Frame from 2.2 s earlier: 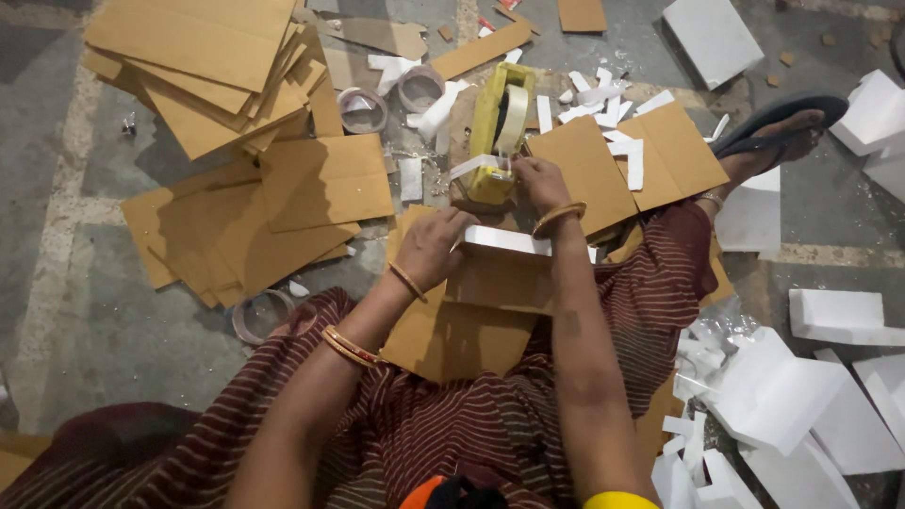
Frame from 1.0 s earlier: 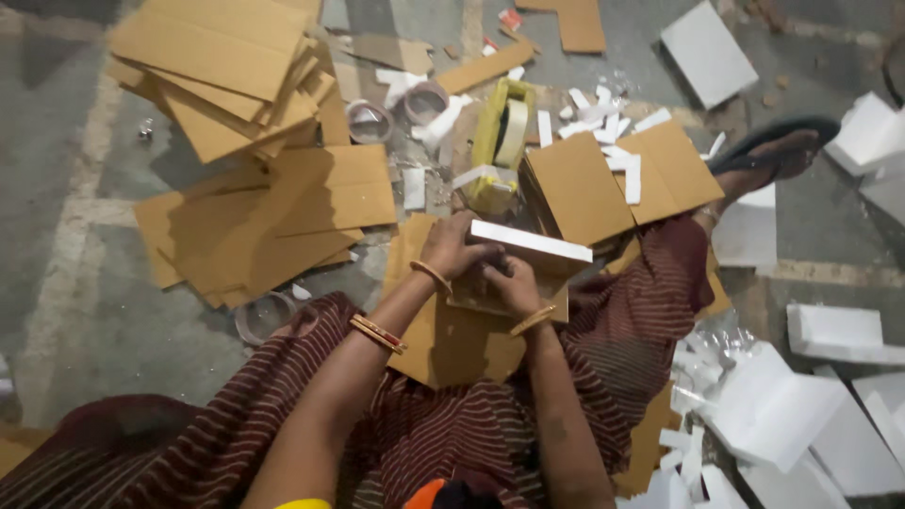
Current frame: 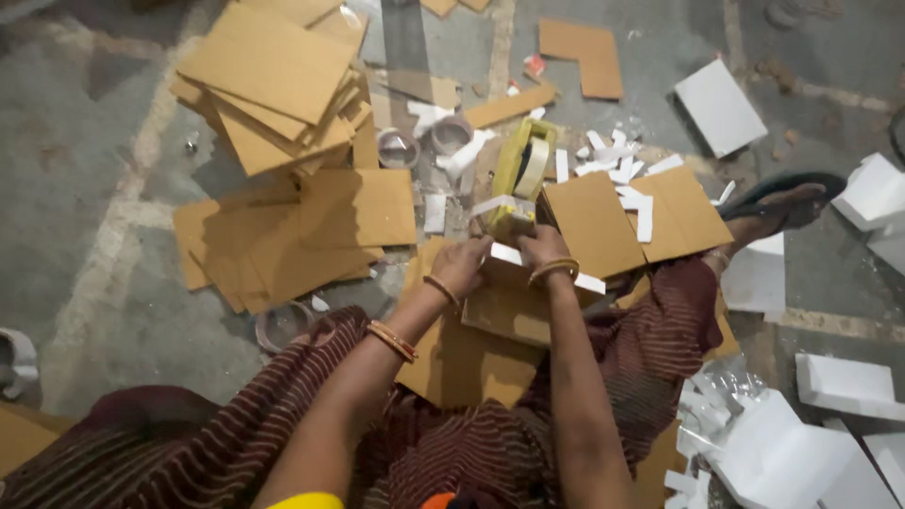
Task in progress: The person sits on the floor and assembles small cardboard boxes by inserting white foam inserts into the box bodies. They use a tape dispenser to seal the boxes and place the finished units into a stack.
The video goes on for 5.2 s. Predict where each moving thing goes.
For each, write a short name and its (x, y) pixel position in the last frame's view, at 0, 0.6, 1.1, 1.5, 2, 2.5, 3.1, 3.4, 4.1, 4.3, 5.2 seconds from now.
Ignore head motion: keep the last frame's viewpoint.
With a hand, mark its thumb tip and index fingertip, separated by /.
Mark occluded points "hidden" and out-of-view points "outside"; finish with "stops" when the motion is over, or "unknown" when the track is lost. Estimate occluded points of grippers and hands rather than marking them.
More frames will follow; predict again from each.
white foam corner with cardboard cover: (526, 291) (529, 309) (522, 310) (535, 315) (534, 317) (543, 315) (539, 311) (537, 311) (654, 256) (586, 213) hidden
left hand: (477, 268)/(489, 246) (484, 293)/(487, 269) (485, 286)/(491, 264) (519, 286)/(542, 260) (526, 284)/(536, 266) (536, 285)/(542, 273) (517, 285)/(549, 253) (523, 278)/(545, 253) (464, 302)/(460, 258) (465, 310)/(465, 266) (458, 326)/(485, 283)
right hand: (520, 238)/(524, 241) (527, 275)/(536, 271) (540, 317)/(544, 276) (555, 315)/(549, 280) (550, 324)/(552, 282) (562, 316)/(558, 279) (565, 317)/(562, 279) (555, 321)/(561, 278) (658, 285)/(660, 276) (576, 256)/(588, 242) (740, 424)/(791, 426)

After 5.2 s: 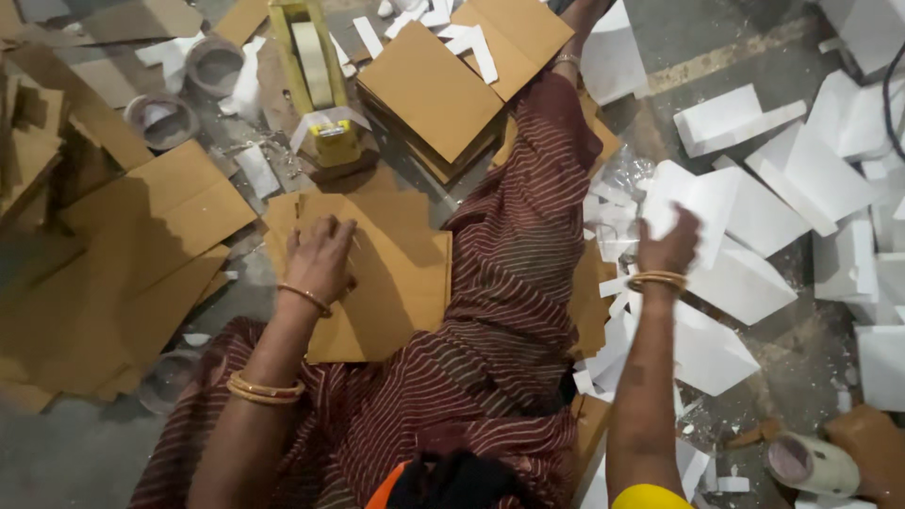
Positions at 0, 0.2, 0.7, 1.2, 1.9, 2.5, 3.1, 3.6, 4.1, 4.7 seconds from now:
white L-shaped foam insert: (690, 205) (690, 205) (721, 178) (354, 288) (365, 263) (369, 246) (372, 247) (369, 240) (376, 240) (381, 220)
small creased brown cardboard sheet: (428, 91) (428, 91) (428, 91) (428, 91) (428, 91) (428, 91) (415, 85) (429, 89) (394, 184) (355, 300)
large brown cardboard sheet: (379, 290) (379, 290) (379, 290) (333, 227) (321, 226) hidden hidden hidden hidden hidden
left hand: (349, 278)/(350, 223) (351, 280)/(353, 222) (338, 259)/(334, 204) (298, 229)/(282, 201) (339, 261)/(331, 237) (344, 242)/(331, 211) (341, 241)/(330, 219) (350, 239)/(331, 214) (358, 239)/(337, 216) (351, 234)/(351, 206)
right hand: (638, 222)/(677, 202) (690, 244)/(742, 235) (711, 213)/(750, 205) (415, 280)/(396, 246) (391, 243)/(396, 202) (381, 223)/(399, 170) (413, 153)/(435, 110) (463, 124)/(453, 106) (459, 213)/(442, 192) (433, 310)/(399, 297)

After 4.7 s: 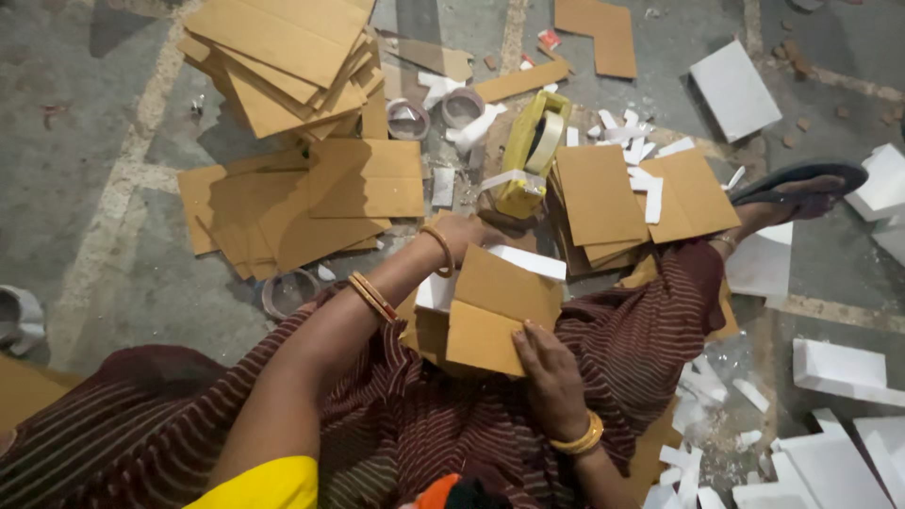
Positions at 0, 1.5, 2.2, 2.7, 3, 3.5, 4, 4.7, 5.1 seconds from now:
white L-shaped foam insert: (516, 263) (523, 251) (519, 256) (518, 253) (512, 257) (497, 247) stops
small creased brown cardboard sheet: (502, 311) (503, 299) (491, 291) (492, 289) (484, 293) (483, 282) stops
left hand: (494, 260)/(504, 239) (482, 259)/(494, 230) (504, 287)/(490, 242) (482, 268)/(487, 239) (472, 258)/(486, 240) (473, 259)/(447, 221) (466, 262)/(453, 229) (469, 257)/(447, 227) (474, 252)/(455, 215)
right hand: (534, 359)/(518, 331) (537, 318)/(586, 272) (537, 290)/(562, 270) (548, 278)/(573, 238) (538, 282)/(548, 257) (515, 285)/(538, 258) (517, 283)/(552, 253) (514, 283)/(546, 251) (509, 267)/(541, 249)

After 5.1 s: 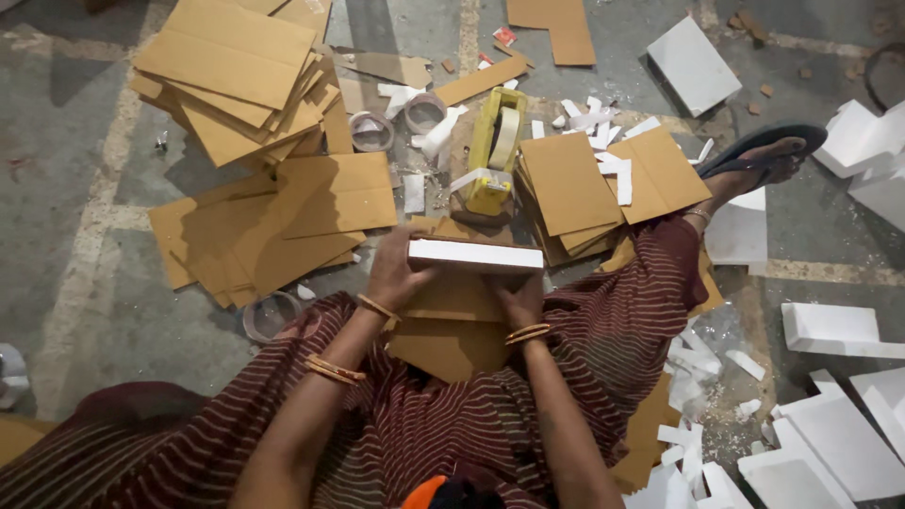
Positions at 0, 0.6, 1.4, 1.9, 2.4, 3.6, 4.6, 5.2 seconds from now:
left hand: (447, 267)/(424, 233) (449, 271)/(441, 239) (465, 276)/(467, 246) (462, 266)/(469, 245) (457, 272)/(467, 250) (448, 261)/(454, 240) (458, 273)/(464, 245) (457, 277)/(465, 257)
right hand: (486, 277)/(516, 256) (495, 290)/(520, 262) (484, 292)/(518, 251) (485, 299)/(514, 253) (530, 220)/(524, 209) (498, 274)/(505, 274) (489, 240)/(485, 240) (504, 249)/(508, 239)

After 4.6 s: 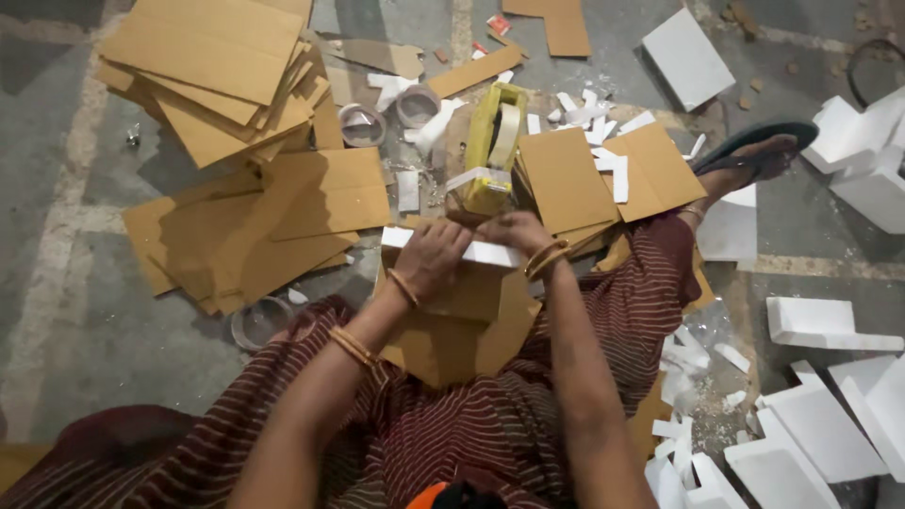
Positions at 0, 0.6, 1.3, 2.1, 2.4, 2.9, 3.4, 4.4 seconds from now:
white L-shaped foam insert: (474, 252) (483, 259) (514, 252) (522, 246) (522, 244) (520, 247) (501, 241) (509, 259)
small creased brown cardboard sheet: (455, 291) (466, 299) (501, 290) (514, 290) (519, 286) (494, 291) (492, 284) (497, 303)
left hand: (461, 265)/(468, 236) (460, 269)/(469, 249) (442, 258)/(459, 235) (459, 251)/(467, 227) (473, 250)/(475, 227) (465, 259)/(469, 229) (456, 254)/(467, 229) (492, 273)/(499, 246)
right hand: (488, 229)/(484, 229) (504, 239)/(507, 229) (581, 262)/(565, 227) (479, 264)/(478, 262) (476, 266)/(473, 262) (506, 252)/(510, 255) (492, 219)/(496, 216) (495, 238)/(489, 234)

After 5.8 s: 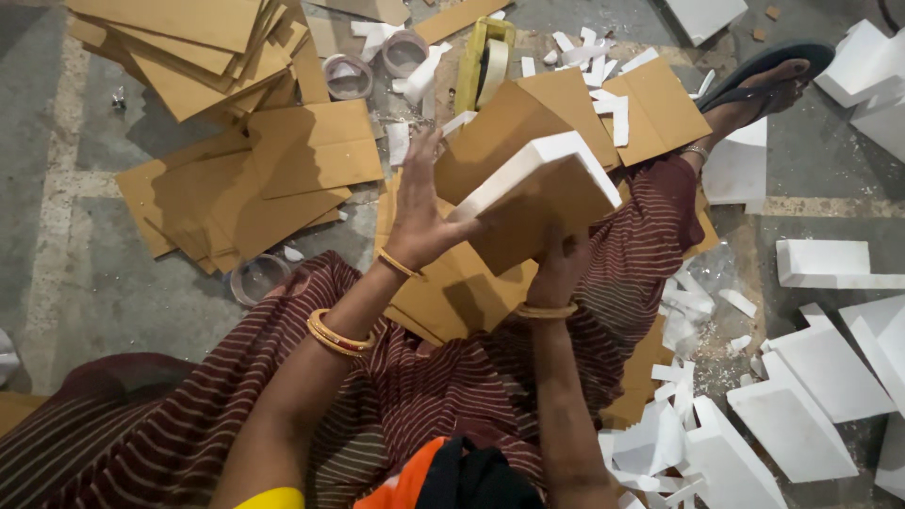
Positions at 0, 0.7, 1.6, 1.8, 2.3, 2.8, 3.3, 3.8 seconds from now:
white L-shaped foam insert: (537, 158) (445, 122) (449, 167) (459, 181) (467, 181) (398, 200) (394, 201) (409, 177)
small creased brown cardboard sheet: (540, 212) (454, 171) (453, 210) (457, 221) (453, 224) (427, 246) (434, 235) (438, 221)
left hand: (485, 218)/(437, 131) (412, 164)/(402, 133) (422, 180)/(431, 162) (434, 190)/(441, 168) (438, 192)/(450, 164) (434, 203)/(437, 183) (438, 198)/(441, 188) (467, 195)/(458, 175)
right hand: (559, 219)/(557, 203) (491, 295)/(526, 242) (502, 221)/(525, 183) (521, 227)/(536, 174) (489, 182)/(503, 147) (466, 193)/(481, 157) (496, 120)/(495, 128) (489, 209)/(484, 206)

